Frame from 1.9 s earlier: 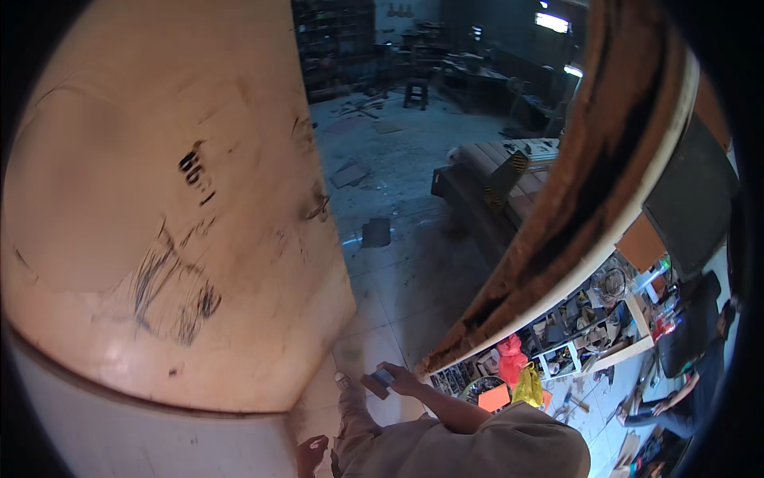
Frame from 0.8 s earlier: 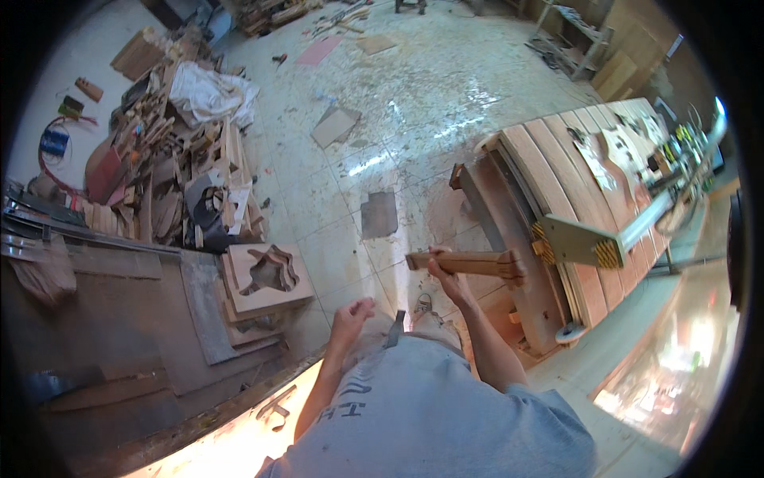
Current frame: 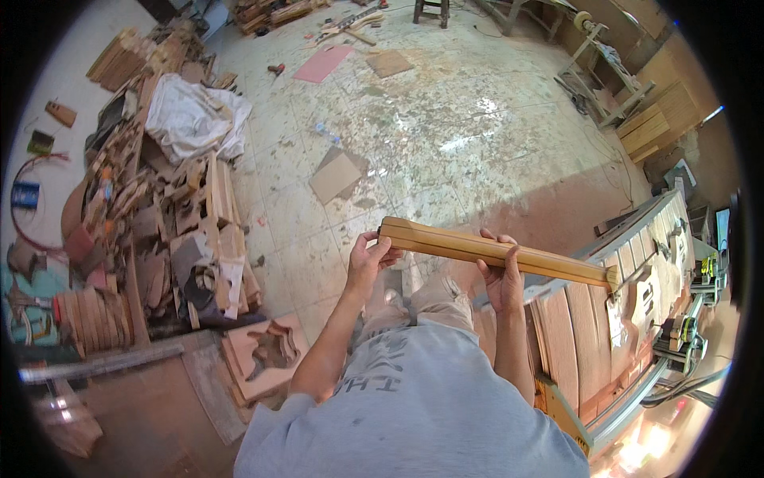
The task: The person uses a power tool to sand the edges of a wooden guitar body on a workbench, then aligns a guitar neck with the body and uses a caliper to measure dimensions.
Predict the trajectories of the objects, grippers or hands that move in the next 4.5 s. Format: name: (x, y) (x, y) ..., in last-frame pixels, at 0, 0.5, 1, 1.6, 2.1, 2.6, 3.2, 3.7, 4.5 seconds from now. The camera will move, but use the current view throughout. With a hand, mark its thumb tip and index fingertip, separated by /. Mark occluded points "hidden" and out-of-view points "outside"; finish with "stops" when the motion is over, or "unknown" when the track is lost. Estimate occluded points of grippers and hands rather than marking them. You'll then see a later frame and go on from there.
wooden guitar neck with black fretboard: (499, 253) (480, 118) (476, 65) (468, 8) outside outside outside outside outside
left hand: (386, 238)/(382, 237) (389, 100)/(387, 106) (397, 50)/(401, 58) outside outside outside outside outside outside
right hand: (517, 246)/(500, 237) (492, 115)/(480, 110) (453, 42)/(442, 37) outside/(470, 6) outside outside outside outside outside

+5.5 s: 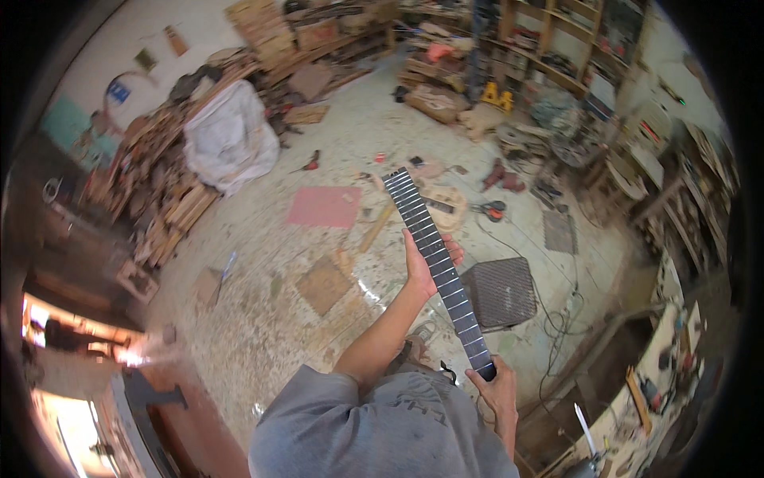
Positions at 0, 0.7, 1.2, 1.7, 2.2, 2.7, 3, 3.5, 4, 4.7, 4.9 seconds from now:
wooden guitar neck with black fretboard: (442, 270) (416, 305) (531, 290) (616, 343) (657, 392) (688, 411) hidden hidden hidden outside hidden
wooden guitar neck with brown fretboard: (639, 400) (639, 400) (639, 400) (639, 400) (639, 400) (643, 404) (636, 408) (637, 414) (652, 413) (645, 437) (643, 445)
left hand: (398, 229)/(446, 237) (371, 249)/(390, 261) (471, 224)/(471, 237) (575, 263)/(579, 296) (637, 359)/(619, 393) (623, 387)/(629, 379) (609, 394)/(622, 384) (619, 390)/(617, 392) (628, 371)/(637, 373) (624, 384)/(633, 389) (623, 391)/(632, 396)
right hand: (468, 375)/(484, 362) (489, 365)/(496, 354) (492, 374)/(501, 367) (510, 393)/(503, 400) (558, 393)/(562, 401) (587, 407)/(579, 407) (611, 411)/(606, 398) (584, 430)/(582, 420) (512, 464)/(512, 458) outside (363, 440)/(370, 445)

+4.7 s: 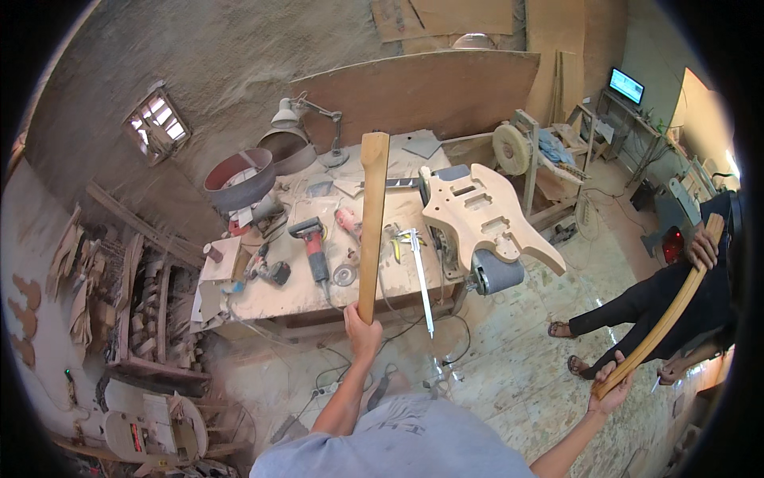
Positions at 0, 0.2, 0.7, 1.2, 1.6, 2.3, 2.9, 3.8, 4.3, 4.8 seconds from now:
wooden guitar neck with black fretboard: (671, 315) (693, 263) (693, 263) (693, 263) (693, 263) (693, 263) hidden hidden hidden hidden
wooden guitar neck with brown fretboard: (371, 229) (381, 223) (459, 222) (554, 317) (545, 322) (557, 317) (548, 305) (306, 295) (309, 291) (300, 288)
left hand: (370, 320)/(360, 304) (378, 316)/(368, 300) (432, 319)/(415, 303) (470, 376)/(469, 352) (447, 299)/(443, 296) (424, 288)/(420, 286) (420, 305)/(417, 302) (309, 278)/(299, 280) (316, 278)/(299, 269) (338, 247)/(335, 250)
right hand: (634, 369)/(622, 350) (618, 381)/(608, 368) (486, 336)/(488, 320) (533, 331)/(536, 307) (546, 332)/(532, 321) (549, 328)/(571, 306) (546, 334)/(568, 311) (379, 361)/(386, 348) (421, 389)/(431, 387) (441, 458)/(445, 463)

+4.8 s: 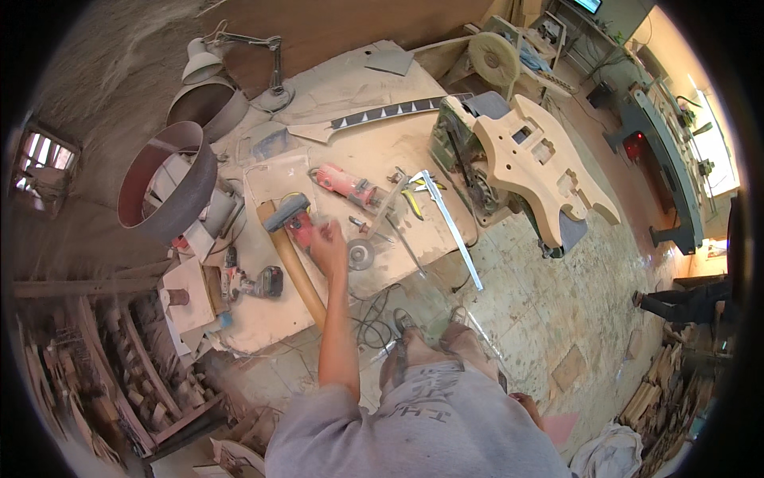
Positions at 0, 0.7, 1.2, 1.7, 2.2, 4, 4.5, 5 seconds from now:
red trim router with clear base: (351, 189) (354, 196) (423, 320) (535, 358) (551, 363) (608, 168) (604, 168) (601, 167)
left hand: (334, 221)/(327, 224) (351, 179)/(348, 184) (426, 323)/(395, 299) (541, 353)/(519, 341) (486, 335)/(485, 331) (557, 224)/(558, 202) (550, 222)/(549, 194) (544, 223)/(547, 192)
right hand: (509, 396)/(510, 397) (496, 426)/(495, 425) (531, 338)/(524, 324) (530, 375)/(516, 333) (566, 397)/(560, 369) (589, 189)/(581, 138) (593, 192)/(586, 146) (590, 192)/(584, 149)

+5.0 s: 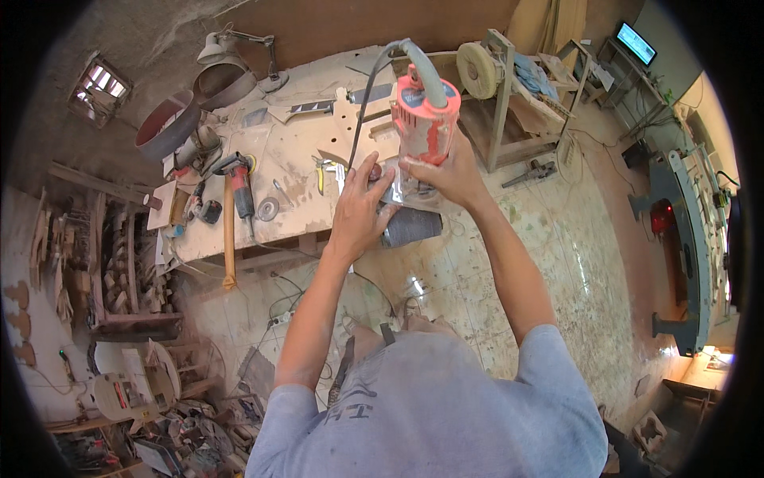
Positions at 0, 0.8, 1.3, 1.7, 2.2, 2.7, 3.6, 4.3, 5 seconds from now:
red trim router with clear base: (424, 135) (431, 110) (422, 120) (420, 120) (429, 119) (424, 121) (433, 122) (437, 126) (428, 136)
left hand: (392, 208)/(391, 173) (394, 193)/(391, 164) (397, 198)/(388, 163) (398, 201)/(387, 167) (400, 203)/(392, 171) (390, 201)/(382, 167) (392, 207)/(390, 170) (391, 210)/(391, 177) (426, 211)/(407, 206)
right hand: (403, 164)/(416, 120) (418, 149)/(415, 125) (401, 158)/(420, 108) (394, 145)/(418, 96) (405, 143)/(415, 107) (396, 142)/(417, 106) (405, 148)/(417, 114) (404, 153)/(420, 128) (397, 165)/(415, 115)

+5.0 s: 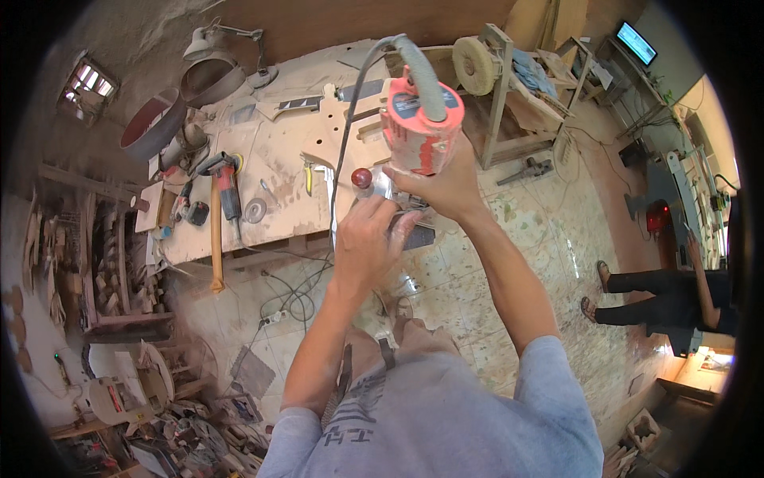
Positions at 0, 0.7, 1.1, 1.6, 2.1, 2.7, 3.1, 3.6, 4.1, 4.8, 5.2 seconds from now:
red trim router with clear base: (420, 141) (419, 135) (425, 130) (426, 130) (424, 130) (426, 133) (423, 132) (423, 127) (423, 122) (435, 125) (435, 121)
left hand: (416, 222)/(396, 216) (395, 207)/(384, 183) (408, 212)/(392, 175) (411, 210)/(391, 168) (425, 221)/(386, 161) (425, 218)/(392, 157) (415, 214)/(397, 157) (396, 213)/(387, 180) (398, 208)/(389, 174) stops
right hand: (385, 173)/(407, 117) (385, 166)/(404, 118) (389, 160)/(408, 119) (393, 157)/(409, 123) (392, 155)/(409, 120) (396, 161)/(408, 125) (394, 161)/(409, 122) (390, 158)/(412, 114) (393, 161)/(407, 118) (400, 159)/(416, 130) (399, 159)/(415, 131)

